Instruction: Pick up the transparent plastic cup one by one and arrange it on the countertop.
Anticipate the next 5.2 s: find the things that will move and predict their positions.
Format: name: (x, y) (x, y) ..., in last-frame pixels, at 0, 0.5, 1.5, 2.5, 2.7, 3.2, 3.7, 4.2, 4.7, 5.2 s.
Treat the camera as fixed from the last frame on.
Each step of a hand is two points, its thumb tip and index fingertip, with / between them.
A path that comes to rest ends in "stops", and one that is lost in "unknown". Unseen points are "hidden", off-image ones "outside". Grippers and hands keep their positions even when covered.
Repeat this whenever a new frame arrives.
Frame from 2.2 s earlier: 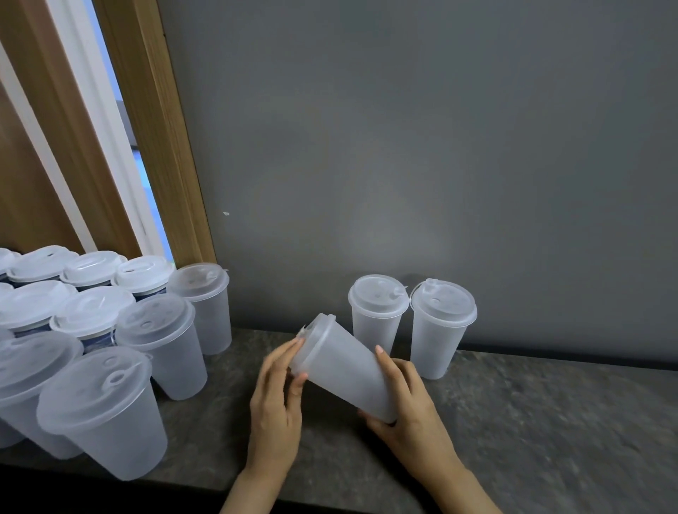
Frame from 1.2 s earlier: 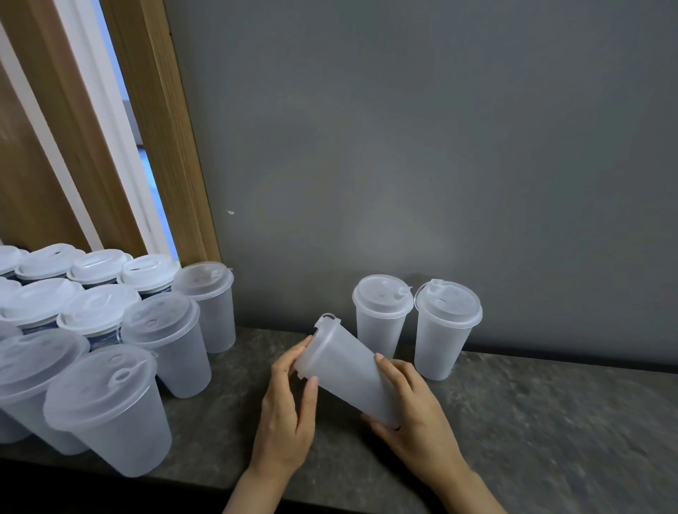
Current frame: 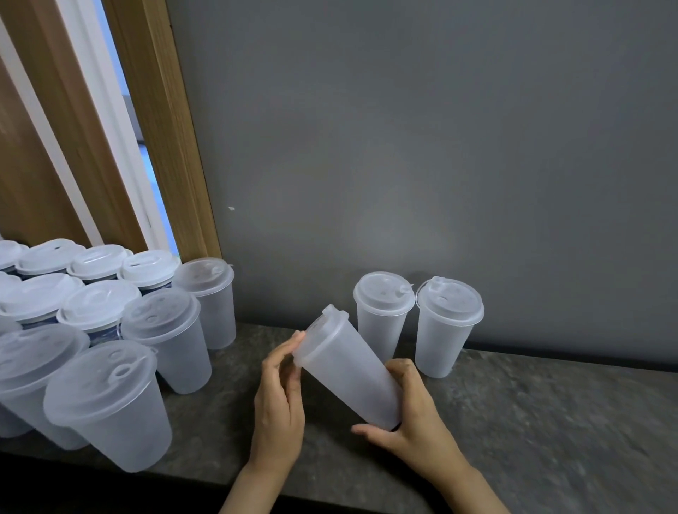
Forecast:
frosted plastic cup with lid: (350, 367) (353, 368) (352, 367) (362, 368) (366, 372) (373, 365) (358, 368) (353, 362) (312, 331) (324, 311)
left hand: (299, 367)/(298, 338) (305, 370)/(299, 338) (306, 369)/(297, 336) (330, 347)/(325, 324) (318, 355)/(319, 329) (344, 353)/(338, 327) (317, 352)/(311, 332) (327, 359)/(294, 323) (334, 341)/(308, 300) (337, 341)/(296, 277)
right hand: (349, 429)/(375, 374) (364, 422)/(372, 380) (360, 414)/(374, 368) (361, 428)/(378, 361) (368, 422)/(383, 366) (358, 425)/(377, 361) (364, 424)/(370, 365) (357, 420)/(371, 359) (368, 407)/(364, 385) (388, 406)/(370, 402)

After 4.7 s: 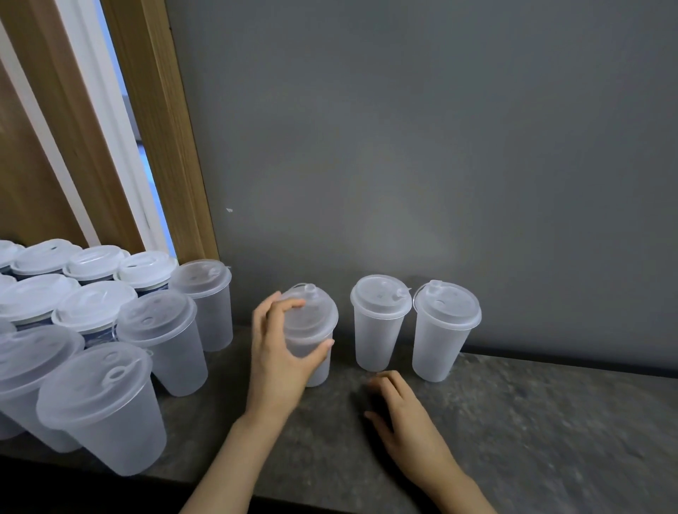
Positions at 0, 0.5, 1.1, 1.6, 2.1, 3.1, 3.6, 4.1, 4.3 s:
frosted plastic cup with lid: (309, 334) (321, 314) stops
frosted plastic cup with lid: (108, 409) (108, 409) (108, 409) (121, 411) (244, 372) (299, 357) (288, 364) (288, 368) (293, 363)
left hand: (331, 345)/(305, 303) (334, 344)/(294, 280) (189, 362)/(196, 336) (167, 385)/(164, 342) (244, 379)/(225, 333) (262, 364)/(242, 323) (244, 363)/(224, 331) (236, 362)/(234, 342) (241, 364)/(237, 342)
right hand: (365, 411)/(361, 389) (384, 410)/(367, 406) (311, 407)/(298, 403) (179, 451)/(175, 398) (254, 430)/(263, 377) (290, 418)/(312, 358) (276, 430)/(310, 350) (288, 418)/(309, 351) (294, 417)/(312, 349)

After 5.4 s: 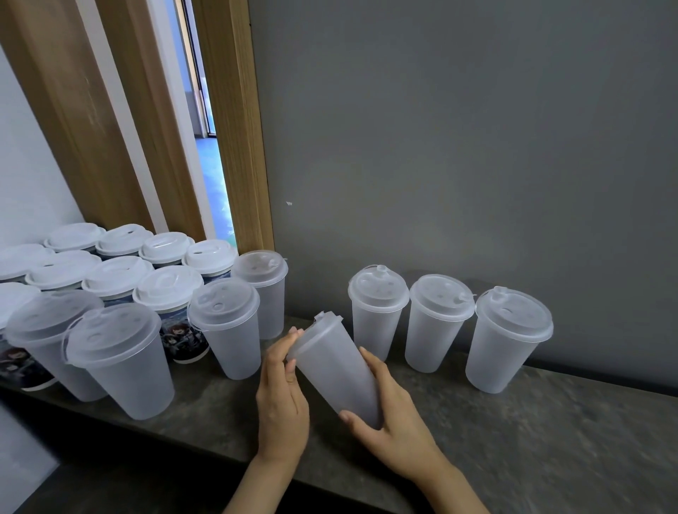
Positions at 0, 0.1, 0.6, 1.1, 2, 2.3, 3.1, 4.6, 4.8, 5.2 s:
right hand: (336, 417)/(358, 345) (336, 416)/(358, 344) (335, 419)/(355, 348) (336, 421)/(357, 348) (337, 417)/(363, 344) (343, 425)/(367, 357) (332, 419)/(352, 362) (342, 415)/(359, 363) (331, 419)/(353, 365) (348, 405)/(355, 359)

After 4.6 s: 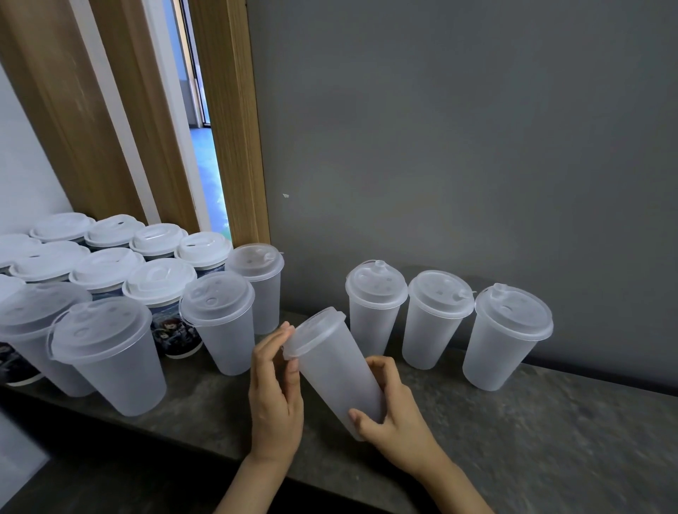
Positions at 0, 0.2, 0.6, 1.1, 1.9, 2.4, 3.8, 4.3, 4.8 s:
frosted plastic cup with lid: (336, 370) (335, 367) (343, 372) (341, 375) (346, 374) (450, 387) (572, 351) stops
frosted plastic cup with lid: (222, 323) (222, 323) (222, 323) (222, 323) (222, 323) (222, 323) (222, 323) (222, 323) (275, 342)
left hand: (294, 352)/(289, 328) (293, 352)/(287, 327) (295, 352)/(295, 324) (298, 352)/(297, 329) (299, 354)/(299, 328) (382, 382)/(389, 351) (354, 367)/(339, 334) (247, 340)/(245, 311) (279, 345)/(280, 312)
right hand: (338, 413)/(355, 360) (327, 417)/(350, 362) (344, 403)/(352, 355) (343, 410)/(356, 362) (336, 412)/(354, 359) (423, 438)/(453, 370) (560, 421)/(600, 399) (299, 387)/(302, 372) (273, 392)/(304, 336)

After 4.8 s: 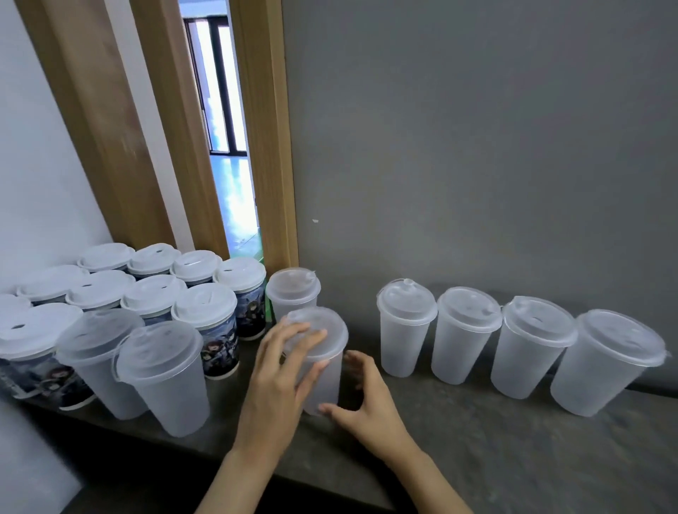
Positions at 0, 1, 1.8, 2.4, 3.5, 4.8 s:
frosted plastic cup with lid: (317, 359) (356, 353) (352, 355) (350, 358) (362, 350) (362, 372)
left hand: (322, 363)/(323, 330) (331, 318)/(331, 295) (350, 329)/(337, 315) (343, 333)/(342, 313) (339, 328)/(354, 293) (346, 321)/(355, 312)
right hand: (316, 409)/(339, 354) (368, 378)/(342, 368) (332, 401)/(363, 342) (339, 402)/(376, 346) (335, 401)/(365, 349) (353, 396)/(353, 346)

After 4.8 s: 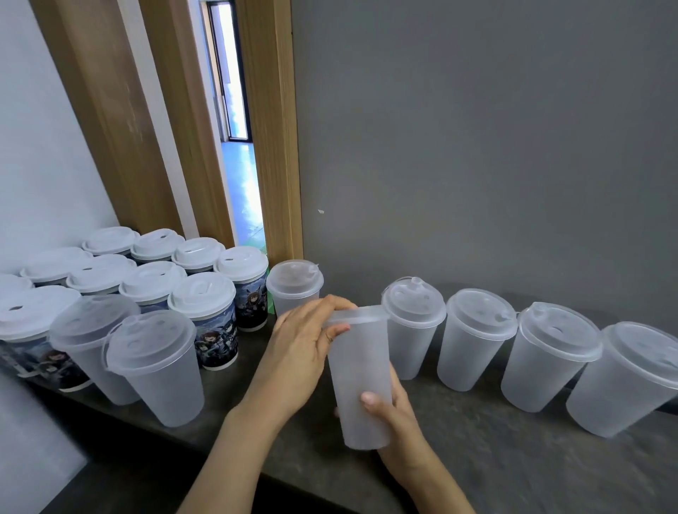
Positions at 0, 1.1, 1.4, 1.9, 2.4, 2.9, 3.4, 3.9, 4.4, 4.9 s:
frosted plastic cup with lid: (360, 375) (350, 376) (353, 383) (353, 376) (340, 369) (342, 366) (340, 360) (338, 360) (339, 360) (351, 350)
left hand: (345, 320)/(356, 311) (341, 349)/(344, 316) (329, 329)/(345, 312) (344, 342)/(348, 308) (312, 323)/(321, 302) (311, 329)/(312, 313) (309, 331)/(314, 317) (324, 333)/(318, 316) (314, 328)/(312, 318) (310, 332)/(325, 309)
right hand: (347, 402)/(353, 346) (331, 406)/(360, 335) (338, 419)/(330, 374) (331, 410)/(345, 354) (344, 404)/(339, 364) (346, 402)/(352, 347) (329, 414)/(365, 347) (331, 411)/(366, 346) (332, 411)/(363, 348) (342, 399)/(372, 351)

